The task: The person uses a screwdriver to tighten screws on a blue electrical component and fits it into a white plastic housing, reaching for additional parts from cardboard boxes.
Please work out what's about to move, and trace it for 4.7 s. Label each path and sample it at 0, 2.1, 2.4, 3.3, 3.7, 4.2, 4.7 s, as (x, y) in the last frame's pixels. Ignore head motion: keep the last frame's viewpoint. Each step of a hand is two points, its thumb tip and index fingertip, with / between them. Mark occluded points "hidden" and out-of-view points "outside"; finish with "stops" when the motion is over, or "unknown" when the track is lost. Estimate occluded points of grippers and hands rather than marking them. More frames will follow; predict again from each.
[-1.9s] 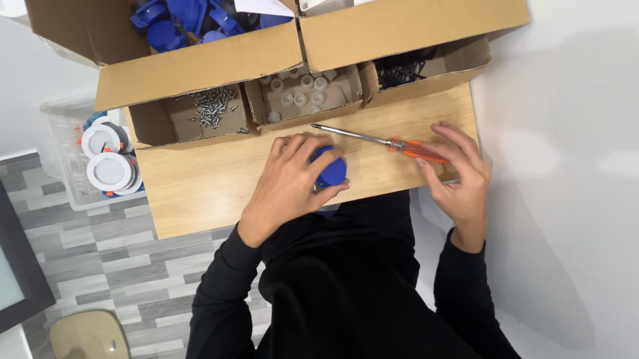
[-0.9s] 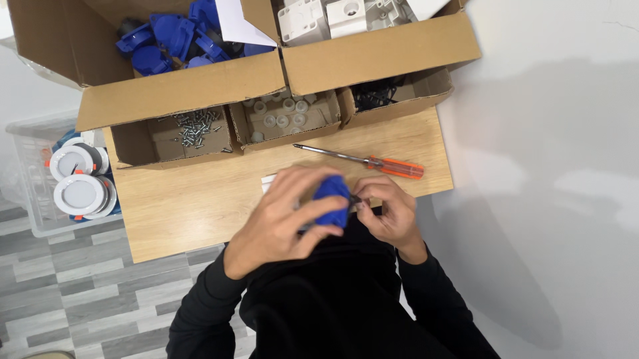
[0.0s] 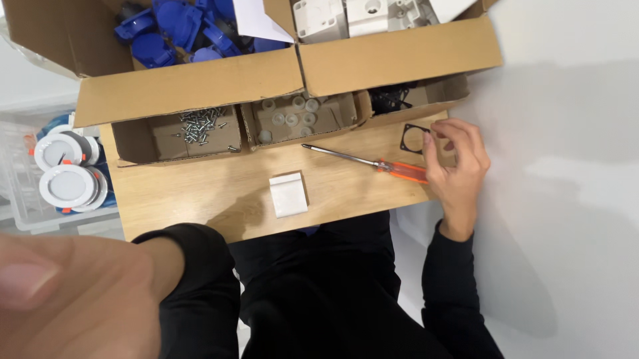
blue and black socket with flip lid: hidden (4, 123) (66, 109) (106, 99) (146, 74) (121, 74) (55, 79)
orange-handled screwdriver: (371, 164) (359, 156) (397, 136) (360, 85) (372, 76) (354, 83) (378, 84)
right hand: (428, 130)/(431, 127) (347, 153)/(345, 153) (392, 131)/(389, 125) (359, 60)/(335, 85) (372, 60)/(338, 88) (374, 48)/(313, 85) (423, 57)/(351, 71)

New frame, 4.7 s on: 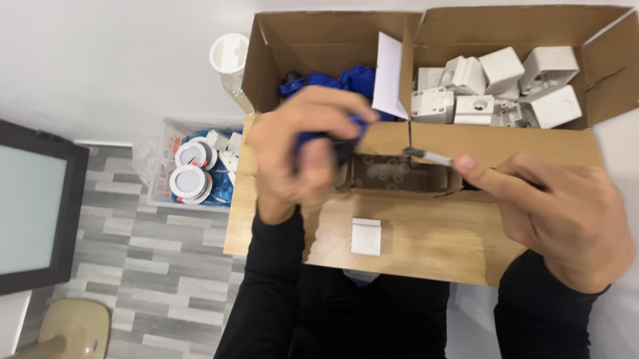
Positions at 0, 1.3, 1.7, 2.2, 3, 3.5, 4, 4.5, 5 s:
blue and black socket with flip lid: (329, 140) (347, 122) (350, 132) (375, 182) (348, 165) (355, 136) (349, 115) (353, 93) (388, 108)
orange-handled screwdriver: (484, 175) (437, 161) (443, 168) (487, 202) (466, 201) (467, 190) (465, 164) (627, 135) (599, 161)
left hand: (324, 139)/(355, 129) (343, 94)/(365, 108) (347, 113)/(369, 117) (380, 177)/(392, 157) (334, 142)/(349, 129) (339, 108)/(355, 112) (349, 93)/(346, 84) (370, 108)/(350, 71) (407, 133)/(383, 87)
right hand: (529, 163)/(466, 161) (443, 149)/(405, 150) (435, 167)/(412, 154) (497, 201)/(448, 194) (479, 176)/(420, 193) (465, 168)/(417, 175) (446, 148)/(426, 142) (605, 133)/(631, 107) (562, 137)/(565, 117)

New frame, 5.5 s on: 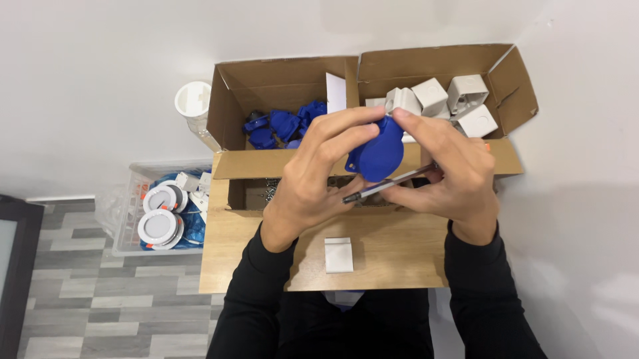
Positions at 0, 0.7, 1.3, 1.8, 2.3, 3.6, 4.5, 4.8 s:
blue and black socket with flip lid: (377, 150) (377, 163) (369, 162) (366, 164) (356, 148) (377, 187) (387, 187) (383, 200)
orange-handled screwdriver: (419, 172) (421, 187) (408, 188) (450, 165) (442, 146) (445, 217) (444, 215) (451, 225)
left hand: (381, 162)/(373, 130) (346, 144)/(382, 109) (344, 139)/(394, 120) (335, 131)/(389, 134) (328, 115)/(378, 116) (397, 203)/(383, 153) (391, 204)/(383, 170) (382, 228)/(377, 149)
right hand: (379, 158)/(401, 115) (373, 177)/(391, 130) (361, 174)/(379, 131) (412, 160)/(391, 136) (417, 134)/(389, 130) (408, 212)/(414, 147) (403, 194)/(420, 146) (412, 191)/(419, 186)

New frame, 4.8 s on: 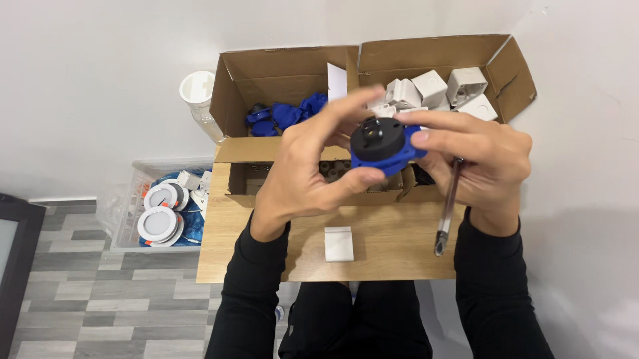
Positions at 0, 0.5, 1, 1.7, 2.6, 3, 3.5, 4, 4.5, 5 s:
blue and black socket with flip lid: (384, 145) (388, 146) (382, 146) (336, 130) hidden hidden (253, 121) stops
orange-handled screwdriver: (454, 179) (457, 181) (457, 188) (423, 182) (351, 229) (395, 191) (443, 180) (455, 186) (455, 189) (483, 174)
white plastic housing: (338, 243) (338, 243) (338, 243) (338, 243) (328, 239) (349, 175) (385, 138) (390, 149) (390, 155) (383, 151)
left hand: (383, 174)/(378, 95) (385, 159)/(373, 109) (398, 179)/(373, 122) (342, 149)/(336, 96) (270, 85)/(262, 65) (334, 133)/(327, 96) (390, 183)/(383, 98) (399, 189)/(383, 102) (397, 194)/(370, 114) (389, 165)/(367, 125)
right hand: (414, 147)/(420, 141) (408, 165)/(418, 120) (423, 161)/(436, 104) (374, 165)/(389, 124) (340, 257)/(322, 228) (358, 214)/(355, 155) (384, 165)/(404, 128) (393, 184)/(437, 121) (395, 183)/(419, 121) (418, 167)/(411, 129)

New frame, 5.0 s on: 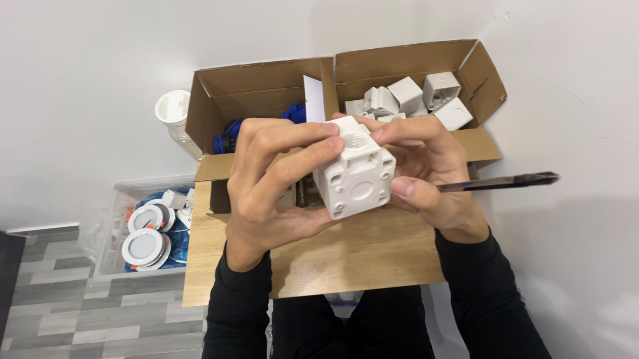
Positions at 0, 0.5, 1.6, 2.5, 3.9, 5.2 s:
orange-handled screwdriver: (454, 186) (446, 178) (449, 176) (475, 174) (409, 166) (407, 150)
white plastic housing: (353, 170) (355, 169) (354, 163) (350, 163) (376, 146) (376, 141)
left hand: (363, 182)/(335, 144) (371, 179)/(347, 155) (362, 179)/(336, 145) (353, 178)/(337, 128) (361, 150)/(365, 138) (356, 145)/(366, 133)
right hand: (391, 182)/(381, 145) (392, 175)/(392, 152) (393, 174)/(381, 143) (414, 167)/(412, 146) (359, 165)/(357, 98) (358, 158)/(350, 93)

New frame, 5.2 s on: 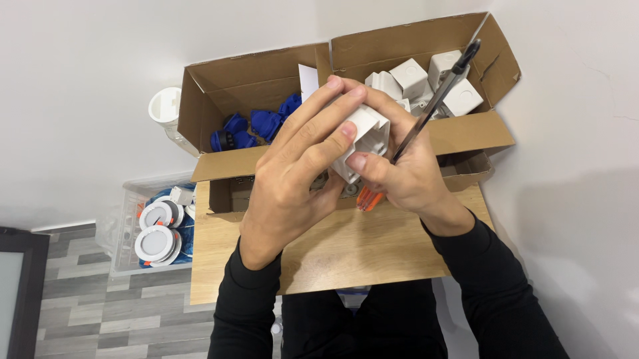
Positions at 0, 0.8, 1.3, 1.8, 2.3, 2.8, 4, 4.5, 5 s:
orange-handled screwdriver: (406, 145) (408, 143) (407, 144) (406, 144) (404, 144) (411, 143) (412, 148) (425, 141) (448, 141)
white plastic housing: (361, 143) (360, 143) (359, 144) (359, 144) (358, 144) (358, 146) (361, 147) (345, 151) (344, 159)
left hand: (350, 140)/(357, 129) (354, 145)/(351, 131) (356, 148)/(349, 134) (355, 147)/(348, 134) (353, 145)/(349, 133) (354, 151)/(346, 134) (358, 152)/(350, 135) (356, 170)/(323, 126) (359, 184)/(313, 140)
right hand: (351, 156)/(342, 82) (352, 152)/(340, 84) (350, 152)/(338, 84) (349, 153)/(338, 82) (349, 151)/(337, 82) (349, 158)/(339, 82) (346, 160)/(345, 84) (363, 154)/(339, 83) (378, 152)/(350, 109)

